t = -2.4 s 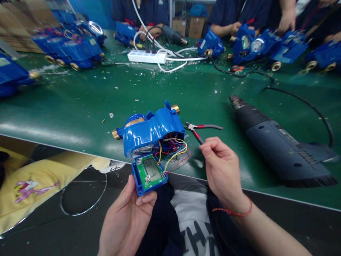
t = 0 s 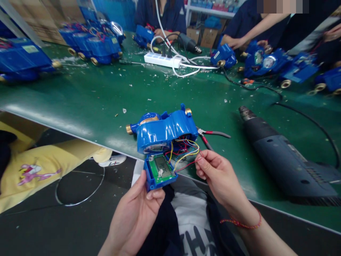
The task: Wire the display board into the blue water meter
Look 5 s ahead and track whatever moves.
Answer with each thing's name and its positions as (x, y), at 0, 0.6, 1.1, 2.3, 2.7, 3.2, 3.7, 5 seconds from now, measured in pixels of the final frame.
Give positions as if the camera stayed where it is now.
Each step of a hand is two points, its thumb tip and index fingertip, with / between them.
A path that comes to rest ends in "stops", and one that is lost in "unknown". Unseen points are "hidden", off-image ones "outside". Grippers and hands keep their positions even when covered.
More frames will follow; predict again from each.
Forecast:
left hand: (144, 172)/(147, 168) (147, 172)/(150, 167) (145, 173)/(149, 169) (148, 175)/(151, 169) (148, 173)/(152, 167) (149, 174)/(153, 168) (153, 174)/(155, 171) (152, 176)/(154, 170)
right hand: (196, 156)/(197, 162) (189, 164)/(184, 167) (207, 154)/(206, 159) (212, 154)/(207, 166) (187, 163)/(187, 166) (191, 164)/(190, 168) (199, 162)/(197, 166) (191, 163)/(193, 166)

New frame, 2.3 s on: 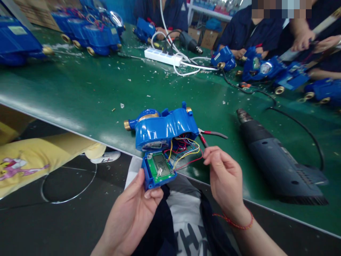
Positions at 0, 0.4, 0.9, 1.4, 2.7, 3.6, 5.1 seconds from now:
green LCD display board in blue casing: (159, 169) (159, 168) (160, 169) (165, 170) (162, 170) (159, 169) (177, 176)
left hand: (145, 172)/(148, 167) (145, 171)/(150, 165) (147, 171)/(150, 166) (150, 172)/(153, 169) (149, 173)/(152, 167) (145, 171)/(149, 166) (179, 147)/(181, 154)
right hand: (212, 154)/(206, 165) (186, 162)/(186, 164) (190, 163)/(189, 167) (198, 161)/(196, 165) (190, 161)/(192, 164) (187, 164)/(186, 168) (194, 155)/(193, 163)

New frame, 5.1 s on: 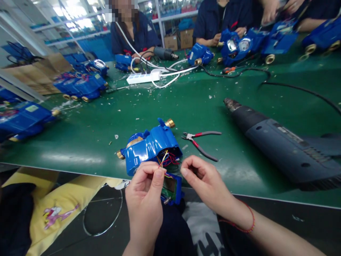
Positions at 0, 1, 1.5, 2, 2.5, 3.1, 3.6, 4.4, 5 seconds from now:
green LCD display board in blue casing: (171, 189) (171, 189) (171, 189) (171, 189) (171, 189) (171, 189) (162, 186) (159, 193) (158, 194)
bundle of thin colored wires: (166, 164) (164, 165) (162, 168) (160, 169) (160, 170) (164, 170) (168, 164) (172, 164) (172, 162)
left hand: (162, 166)/(163, 173) (162, 171)/(165, 179) (151, 170)/(153, 177) (155, 169)/(154, 173) (153, 169)/(155, 172) (161, 173)/(163, 178) (151, 187)/(149, 181) (158, 195)/(150, 178) (155, 193)/(147, 177)
right hand: (181, 168)/(182, 176) (165, 173)/(168, 181) (171, 170)/(172, 181) (162, 183)/(165, 188) (165, 183)/(167, 187) (176, 176)/(178, 183) (174, 175)/(175, 164) (171, 174)/(171, 173) (166, 171)/(170, 178)

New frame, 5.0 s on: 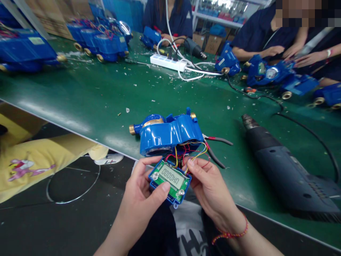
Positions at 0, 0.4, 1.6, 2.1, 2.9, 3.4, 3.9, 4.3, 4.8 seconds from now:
left hand: (170, 179)/(160, 160) (165, 176)/(158, 160) (171, 179)/(160, 160) (170, 177)/(159, 160) (166, 174)/(159, 158) (165, 175)/(159, 159) (166, 173)/(161, 159) (167, 172)/(162, 158) (166, 170)/(160, 159)
right hand: (187, 161)/(185, 169) (188, 168)/(187, 169) (184, 171)/(187, 175) (192, 165)/(192, 169) (203, 160)/(195, 162) (196, 164)/(195, 170) (202, 157)/(198, 160) (195, 156)/(195, 159) (198, 152)/(196, 159)

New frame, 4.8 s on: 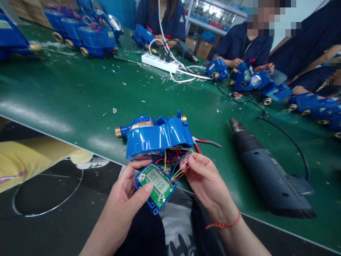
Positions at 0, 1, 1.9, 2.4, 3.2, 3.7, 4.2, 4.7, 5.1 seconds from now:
green LCD display board in blue casing: (156, 187) (156, 186) (154, 188) (155, 189) (154, 188) (158, 185) (157, 187) (170, 183) (189, 174)
bundle of thin colored wires: (180, 162) (182, 161) (182, 163) (183, 162) (165, 165) (163, 160) (163, 161) (173, 159) (178, 160)
left hand: (154, 177)/(148, 163) (156, 177)/(149, 163) (153, 175)/(149, 164) (152, 176)/(150, 165) (154, 183)/(147, 166) (160, 190)/(151, 168) (158, 188)/(148, 167) (169, 185)/(158, 171) (175, 186)/(178, 179)
right hand: (188, 157)/(186, 164) (190, 161)/(187, 165) (193, 154)/(190, 167) (182, 161)/(179, 171) (179, 166)/(174, 166) (164, 166)/(164, 173) (170, 161)/(164, 159) (189, 160)/(182, 161) (181, 192)/(198, 160)

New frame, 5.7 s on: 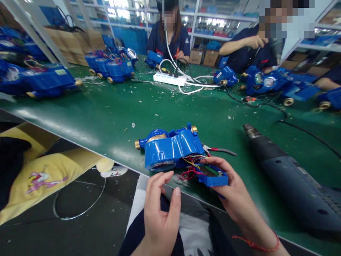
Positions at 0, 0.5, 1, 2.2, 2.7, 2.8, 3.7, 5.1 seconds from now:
green LCD display board in blue casing: (213, 176) (212, 174) (210, 175) (203, 178) (201, 172) stops
bundle of thin colored wires: (192, 169) (185, 170) (185, 172) (181, 175) (182, 177) (181, 178) (186, 188) (189, 183)
left hand: (175, 186)/(172, 173) (179, 180)/(179, 181) (173, 182)/(170, 177) (164, 173)/(166, 181) (168, 177)/(167, 179) (168, 176)/(166, 179) (177, 179)/(176, 182) (184, 177)/(183, 181)
right hand: (205, 179)/(207, 161) (205, 178)/(208, 162) (204, 178)/(207, 161) (217, 190)/(203, 176) (188, 181)/(185, 183) (193, 182)/(190, 187) (198, 194)/(197, 203) (190, 173)/(189, 178)

